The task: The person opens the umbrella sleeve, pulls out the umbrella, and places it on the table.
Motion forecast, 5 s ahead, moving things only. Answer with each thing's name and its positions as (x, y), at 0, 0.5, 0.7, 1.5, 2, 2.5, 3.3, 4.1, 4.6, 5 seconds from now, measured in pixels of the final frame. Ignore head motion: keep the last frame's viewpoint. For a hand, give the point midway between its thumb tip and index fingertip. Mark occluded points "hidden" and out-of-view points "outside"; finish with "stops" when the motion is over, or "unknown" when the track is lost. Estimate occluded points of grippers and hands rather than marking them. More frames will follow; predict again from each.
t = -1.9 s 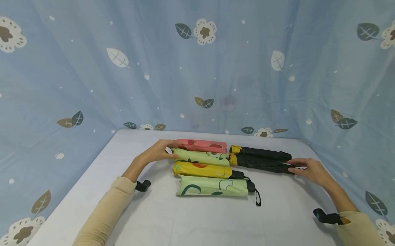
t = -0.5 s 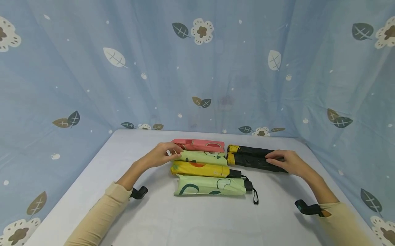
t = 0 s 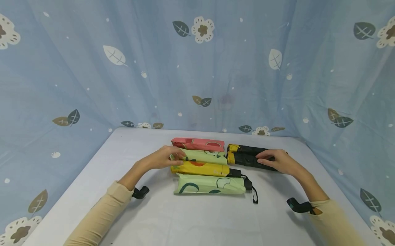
yellow umbrella sleeve: (201, 169) (201, 169) (201, 169) (201, 169) (201, 169) (201, 166) (202, 159) stops
black folded umbrella with pink tip: (235, 173) (235, 173) (235, 173) (234, 173) (234, 173) (234, 168) (237, 163) stops
left hand: (182, 162) (183, 165) (182, 166) (180, 170) (180, 170) (179, 165) (179, 159) (186, 159) (187, 161) (188, 162)
right hand: (258, 161) (249, 163) (246, 167) (236, 174) (235, 173) (235, 168) (238, 163) (237, 162) (234, 165) (232, 167)

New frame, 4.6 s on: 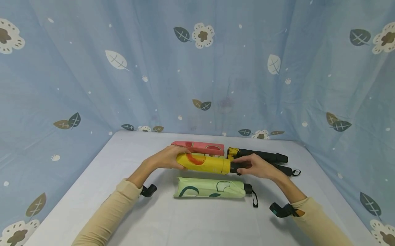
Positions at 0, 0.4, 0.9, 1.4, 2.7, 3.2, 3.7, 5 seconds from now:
black folded umbrella with pink tip: (236, 167) (237, 167) (238, 167) (238, 166) (239, 170) (239, 169) (241, 168) (246, 167)
right hand: (234, 168) (232, 170) (232, 169) (235, 167) (239, 172) (238, 171) (240, 169) (254, 169)

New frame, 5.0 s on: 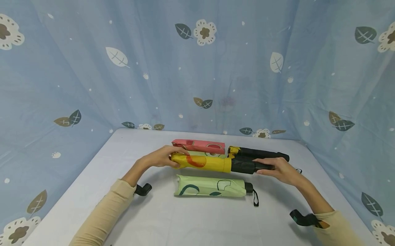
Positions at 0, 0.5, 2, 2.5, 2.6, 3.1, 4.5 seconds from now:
black folded umbrella with pink tip: (247, 166) (250, 167) (262, 173) (265, 174) stops
right hand: (256, 168) (262, 169) (282, 175) (288, 178) (289, 179) (292, 180) (285, 179)

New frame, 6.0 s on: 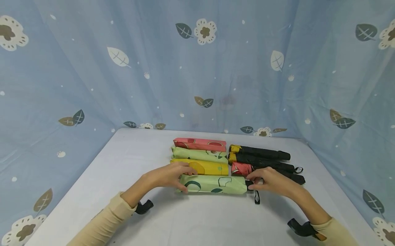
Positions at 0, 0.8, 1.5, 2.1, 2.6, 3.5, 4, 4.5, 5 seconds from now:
light green patterned umbrella sleeve: (212, 184) (212, 186) (212, 187) (212, 181) (212, 176) (207, 175) stops
black folded umbrella with yellow tip: (249, 184) (250, 187) (250, 187) (250, 181) (252, 175) (247, 175) (246, 177) stops
left hand: (191, 186) (190, 187) (190, 188) (189, 180) (193, 173) stops
right hand: (248, 186) (246, 192) (246, 192) (245, 185) (245, 178) (244, 177) (244, 179) (239, 181) (240, 181)

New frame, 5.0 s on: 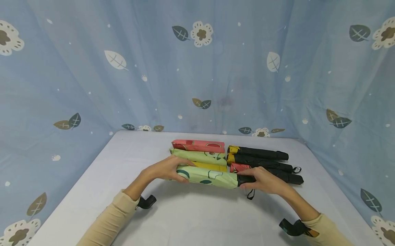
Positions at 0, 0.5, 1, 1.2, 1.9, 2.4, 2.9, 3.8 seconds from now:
light green patterned umbrella sleeve: (205, 176) (204, 176) (203, 176) (203, 177) (201, 176) (201, 177) (199, 177) (197, 179)
black folded umbrella with yellow tip: (246, 180) (246, 178) (246, 179) (247, 179) (253, 180) (257, 181) (263, 183) (268, 186)
left hand: (190, 177) (189, 178) (188, 177) (188, 177) (186, 177) (186, 176) (183, 178) (181, 181)
right hand: (238, 182) (239, 179) (243, 179) (246, 180) (260, 180) (270, 183) (280, 186) (290, 189)

